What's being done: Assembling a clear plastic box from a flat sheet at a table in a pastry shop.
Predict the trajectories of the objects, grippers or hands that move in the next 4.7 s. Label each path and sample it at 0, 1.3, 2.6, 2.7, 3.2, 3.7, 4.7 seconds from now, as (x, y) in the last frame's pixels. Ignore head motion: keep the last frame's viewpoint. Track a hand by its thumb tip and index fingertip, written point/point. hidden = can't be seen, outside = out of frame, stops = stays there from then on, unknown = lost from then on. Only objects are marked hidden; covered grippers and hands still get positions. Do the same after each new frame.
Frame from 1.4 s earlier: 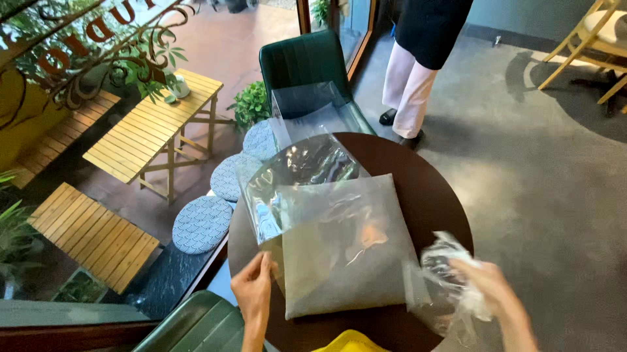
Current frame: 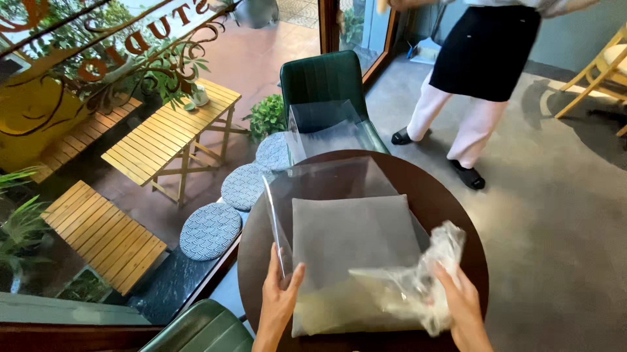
clear plastic box sheet: (345, 235) (356, 242) (361, 260) (363, 263) (372, 251) (401, 198) (356, 263)
crumpled plastic film: (421, 284) (443, 305) outside (451, 347) (428, 297) (463, 238) (419, 307)
left hand: (302, 266)/(273, 243) (312, 253)/(293, 234) (321, 218)/(312, 205) (327, 214)/(318, 204) (330, 198)/(323, 207) (311, 172)/(309, 162) (288, 269)/(314, 276)
right hand: (434, 264)/(434, 259) (480, 270)/(472, 293) (502, 350)/(483, 348) (465, 317)/(467, 309) (448, 276)/(478, 275) (498, 219)/(547, 186) (428, 307)/(426, 294)

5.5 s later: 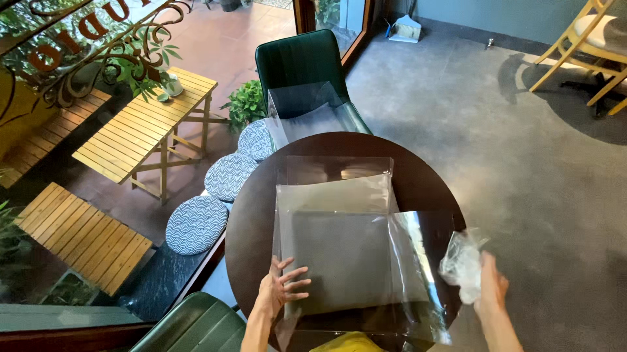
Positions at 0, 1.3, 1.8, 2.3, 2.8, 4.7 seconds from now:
clear plastic box sheet: (343, 254) (343, 238) stops
crumpled plastic film: (462, 266) (479, 224) outside outside outside outside
left hand: (273, 257)/(292, 259) (252, 249)/(270, 247) outside/(372, 299) outside outside outside
right hand: (485, 255)/(483, 268) (471, 228)/(480, 226) outside outside outside outside

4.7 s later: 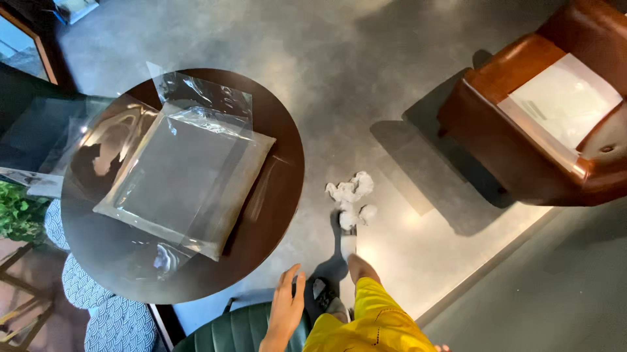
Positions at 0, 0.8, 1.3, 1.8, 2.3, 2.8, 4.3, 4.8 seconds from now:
left hand: (302, 272)/(301, 265) (279, 322)/(291, 307) (155, 292)/(117, 293) (142, 287)/(127, 272) (179, 247)/(180, 251) (179, 231)/(172, 244) (189, 192)/(188, 203) (196, 188)/(190, 194)

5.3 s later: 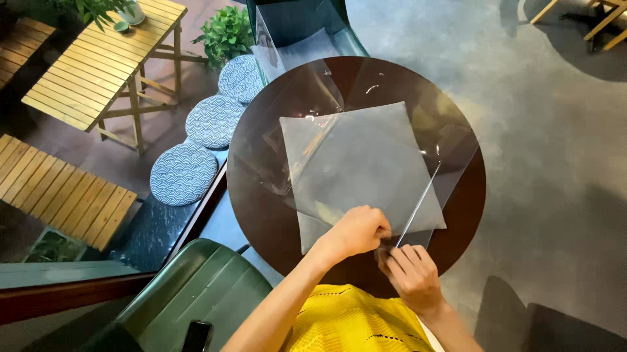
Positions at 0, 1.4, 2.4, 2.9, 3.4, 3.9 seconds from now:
left hand: (368, 236)/(370, 232) (380, 233)/(382, 238) (379, 234)/(376, 238) (379, 236)/(388, 246) (379, 241)/(387, 247) (380, 241)/(388, 244)
right hand: (380, 249)/(391, 264) (387, 246)/(394, 252) (392, 253)/(397, 260) (391, 257)/(395, 260) (390, 256)/(395, 259) (385, 251)/(395, 258)

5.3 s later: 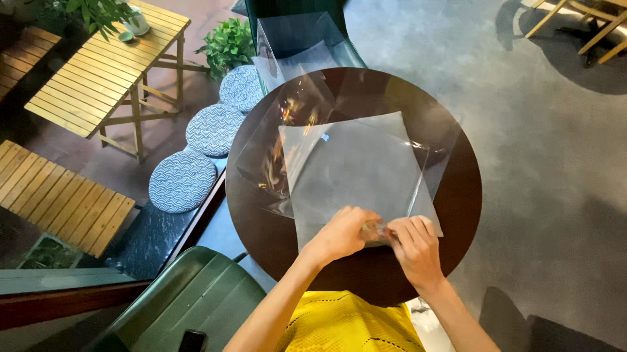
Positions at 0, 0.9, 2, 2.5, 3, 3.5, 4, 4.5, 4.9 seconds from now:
left hand: (368, 234)/(378, 225) (366, 239)/(366, 244) (366, 234)/(367, 241) (365, 237)/(372, 240) (365, 237)/(370, 239) (361, 239)/(358, 238) (360, 241)/(361, 241) (363, 237)/(364, 244) (361, 240)/(377, 243)
right hand: (389, 226)/(388, 229) (382, 236)/(391, 246) (383, 233)/(388, 243) (376, 242)/(381, 244) (379, 246)/(383, 246) (378, 243)/(383, 247) (379, 246)/(386, 248) (381, 239)/(384, 238) (385, 243)/(385, 240)

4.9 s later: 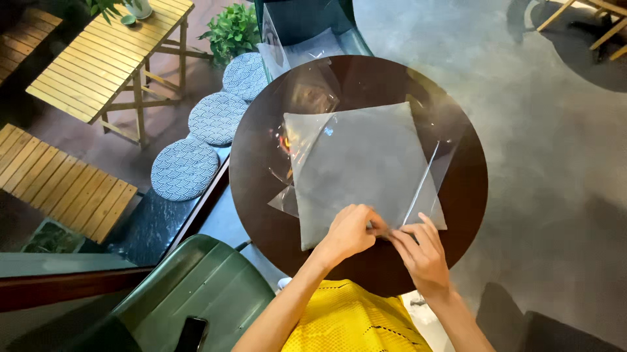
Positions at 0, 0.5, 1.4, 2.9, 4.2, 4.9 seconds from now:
clear plastic box sheet: (364, 168) (365, 170) (363, 165) (366, 166) (361, 143) (361, 159)
left hand: (367, 231)/(384, 235) (368, 231)/(383, 227) (377, 219)/(389, 219) (389, 223)/(388, 214) (299, 192)/(295, 163) (286, 215)/(296, 215)
right hand: (393, 235)/(392, 232) (394, 234)/(393, 229) (392, 229)/(390, 220) (404, 220)/(412, 208) (442, 162)/(453, 139) (356, 181)/(357, 182)

